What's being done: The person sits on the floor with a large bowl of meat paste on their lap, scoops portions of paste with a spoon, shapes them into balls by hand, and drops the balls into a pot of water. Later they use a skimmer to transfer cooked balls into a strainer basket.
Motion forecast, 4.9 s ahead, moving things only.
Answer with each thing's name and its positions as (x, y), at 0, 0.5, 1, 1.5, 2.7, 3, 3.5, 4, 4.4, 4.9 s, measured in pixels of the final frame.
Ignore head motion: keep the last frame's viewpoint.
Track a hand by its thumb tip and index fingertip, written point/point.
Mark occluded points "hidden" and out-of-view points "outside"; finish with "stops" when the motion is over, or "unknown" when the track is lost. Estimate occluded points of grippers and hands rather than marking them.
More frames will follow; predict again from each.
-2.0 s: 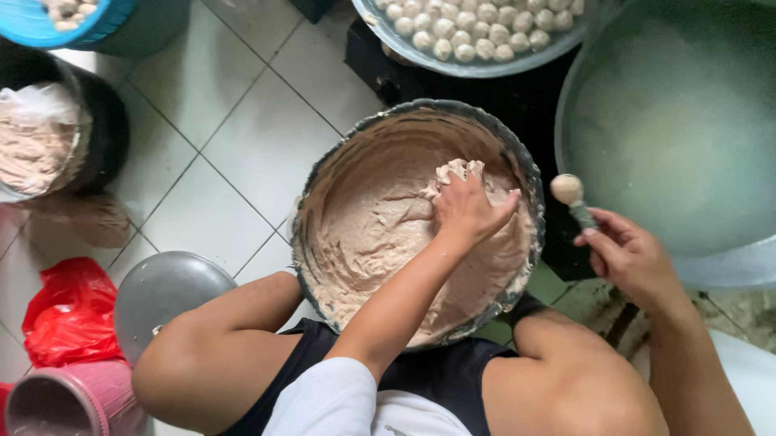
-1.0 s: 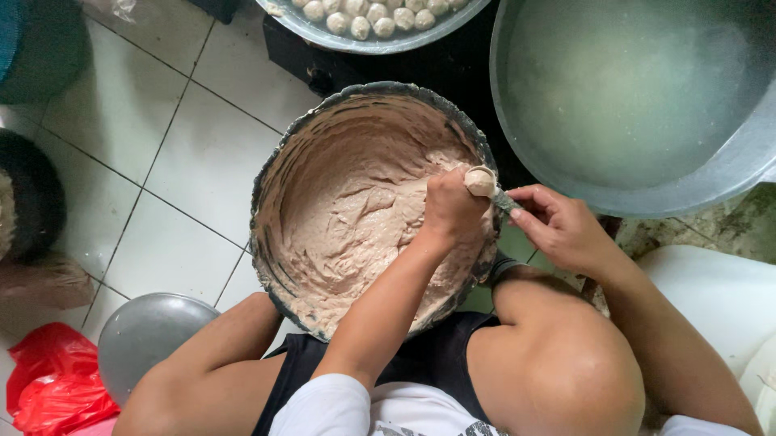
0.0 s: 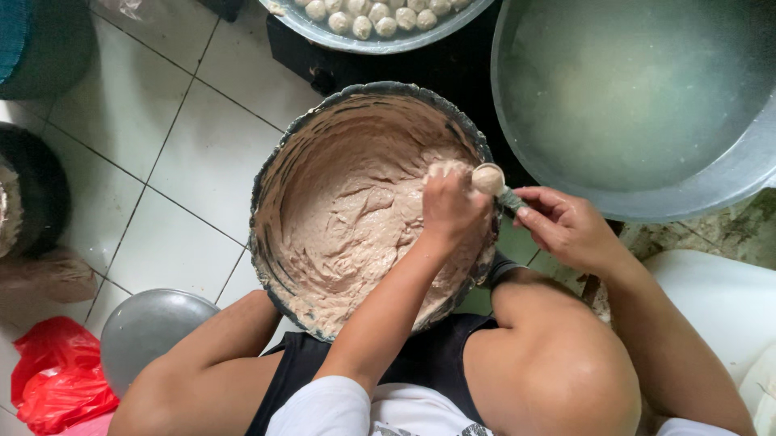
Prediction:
small metal spoon with wrapped handle: (507, 196) (529, 183) (553, 168) (505, 199) outside hidden hidden hidden hidden outside
left hand: (485, 183)/(468, 179) (491, 181)/(476, 185) (487, 181)/(468, 187) (484, 186)/(474, 183) (453, 228)/(447, 211) (433, 231)/(439, 215) (429, 229)/(436, 220) (429, 230)/(434, 222) (447, 230)/(451, 213) (447, 229)/(454, 213)
right hand: (521, 211)/(511, 194) (543, 202)/(535, 178) (564, 193)/(558, 160) (523, 217)/(511, 192) outside outside outside outside outside outside

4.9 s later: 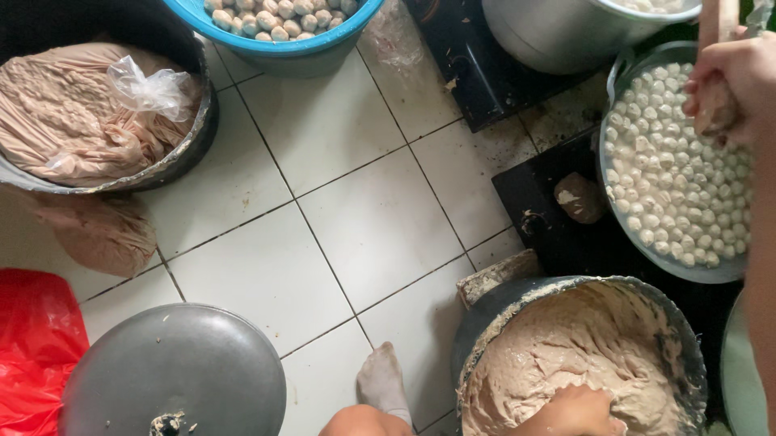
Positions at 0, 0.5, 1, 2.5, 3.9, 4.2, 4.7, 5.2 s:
small metal spoon with wrapped handle: (759, 15) (751, 32) (742, 50) (731, 373) (723, 417) (692, 430) (716, 423) (686, 430)
wooden-handled skimmer: (718, 55) (725, 70) (709, 60) (612, 65) hidden hidden hidden hidden
left hand: (633, 431)/(611, 407) outside/(610, 411) (632, 435)/(606, 411) (547, 351)/(524, 333) (652, 399)/(632, 391) (669, 410)/(653, 401) (655, 400)/(631, 393) (663, 408)/(650, 398)
right hand: (695, 68)/(691, 73) (712, 103)/(700, 75) (686, 94)/(721, 52) (732, 399)/(739, 384) outside/(731, 414) outside/(693, 427) outside/(720, 416) outside/(692, 427)

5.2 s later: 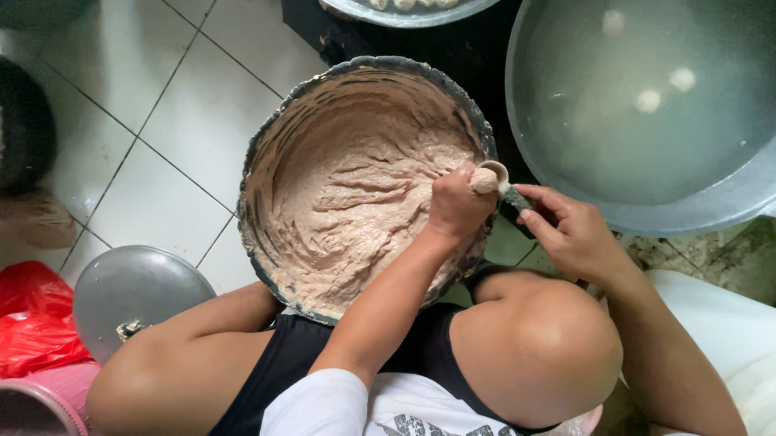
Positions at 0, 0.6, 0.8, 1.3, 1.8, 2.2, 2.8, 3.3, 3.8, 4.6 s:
small metal spoon with wrapped handle: (509, 194) (578, 148) (593, 134) (508, 192) (582, 149) (506, 195) (546, 172) (526, 177) (592, 145) (556, 167)
left hand: (495, 181)/(480, 176) (483, 157)/(462, 135) (482, 148)/(466, 161) (494, 167)/(481, 171) (488, 167)/(472, 168) (495, 174)/(484, 174) (490, 172)/(474, 174) (475, 159)/(448, 154) (474, 128)/(459, 149) (485, 169)/(463, 165)
right hand: (527, 214)/(521, 189) (583, 167)/(589, 142) (596, 156)/(608, 143) (522, 207)/(515, 189) (583, 172)/(590, 150) (522, 209)/(510, 192) (559, 189)/(554, 169) (540, 195)/(530, 172) (596, 171)/(602, 151) (564, 185)/(565, 160)

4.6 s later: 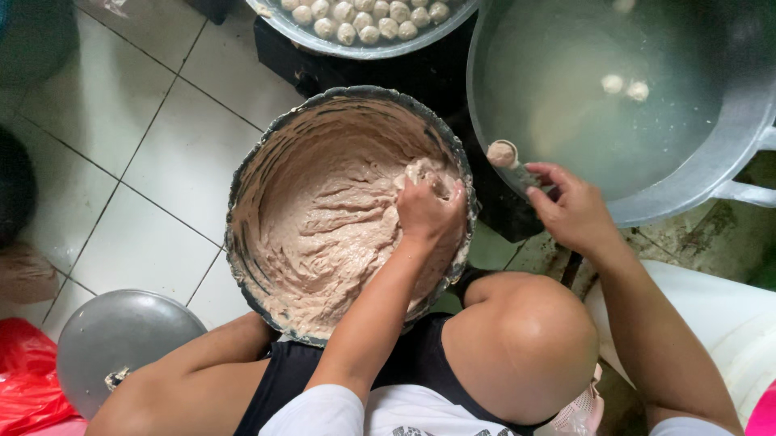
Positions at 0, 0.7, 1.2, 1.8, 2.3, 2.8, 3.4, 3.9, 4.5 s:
small metal spoon with wrapped handle: (523, 174) (490, 197) (494, 191) (538, 146) (535, 146) (478, 193) (545, 156) (477, 207) (559, 145)
left hand: (459, 182)/(439, 180) (463, 188)/(448, 186) (466, 185)/(454, 188) (439, 166)/(396, 163) (459, 169)/(442, 187) (468, 182)/(454, 180) (461, 183)/(446, 188) (464, 200)/(446, 190) (436, 185)/(420, 179)
right hand: (532, 190)/(530, 167) (504, 212)/(495, 194) (508, 208)/(503, 186) (546, 166)/(551, 144) (544, 169)/(554, 154) (495, 211)/(492, 191) (547, 175)/(549, 155) (495, 217)/(481, 199) (565, 161)/(569, 146)

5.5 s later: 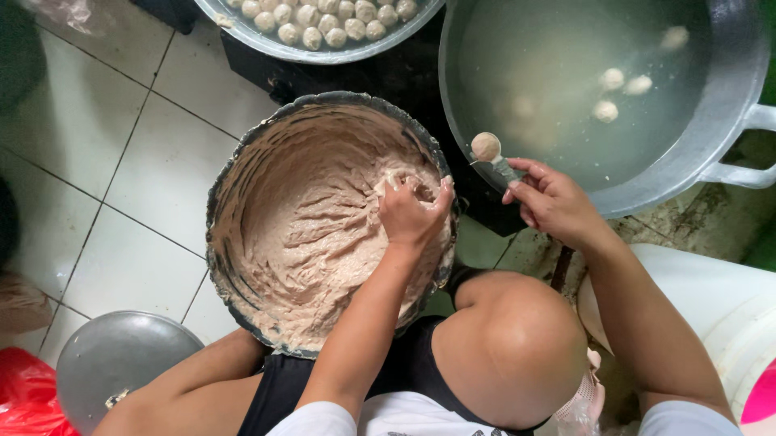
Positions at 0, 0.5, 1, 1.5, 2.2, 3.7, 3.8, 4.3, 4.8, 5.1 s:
small metal spoon with wrapped handle: (502, 167) (484, 187) (498, 172) (469, 201) (526, 132) (467, 207) (478, 194) (483, 191) (514, 154) (469, 183)
left hand: (449, 182)/(420, 184) (450, 183)/(434, 189) (447, 188)/(427, 188) (458, 190)/(444, 187) (437, 172)/(433, 181) (453, 189)/(441, 186) (449, 185)/(434, 184) (449, 185)/(437, 190) (404, 211)/(380, 206) (322, 275)/(302, 286)
right hand: (513, 186)/(505, 164) (506, 201)/(493, 181) (513, 190)/(504, 163) (488, 218)/(472, 197) (532, 157)/(533, 137) (487, 215)/(467, 201) (498, 206)/(480, 189) (503, 206)/(490, 185) (515, 172)/(516, 143) (523, 163)/(527, 136)

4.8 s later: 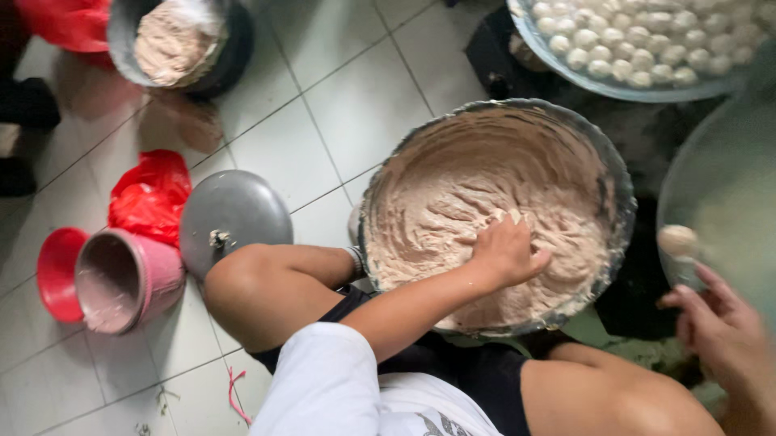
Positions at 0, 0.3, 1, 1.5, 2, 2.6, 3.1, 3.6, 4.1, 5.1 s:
small metal spoon with wrapped handle: (687, 270) (634, 265) (464, 249) (486, 232) (744, 263) (612, 275) (727, 254) (619, 278) (698, 273) (698, 289)
left hand: (546, 250)/(523, 232) (430, 255)/(403, 253) (553, 248)/(535, 231) (571, 245)/(550, 229) (620, 243)/(587, 244) (601, 251)/(598, 242) (605, 244)/(586, 238) (606, 254)/(595, 244) (604, 248)/(588, 243) (602, 256)/(584, 249)
right hand: (679, 286)/(695, 261) (682, 284)/(704, 262) (533, 302)/(502, 249) (556, 307)/(539, 234) (741, 286)/(757, 268) (627, 294)/(614, 277) (717, 275)/(731, 262) (633, 296)/(626, 278) (697, 291)/(709, 278) (699, 305)/(712, 296)

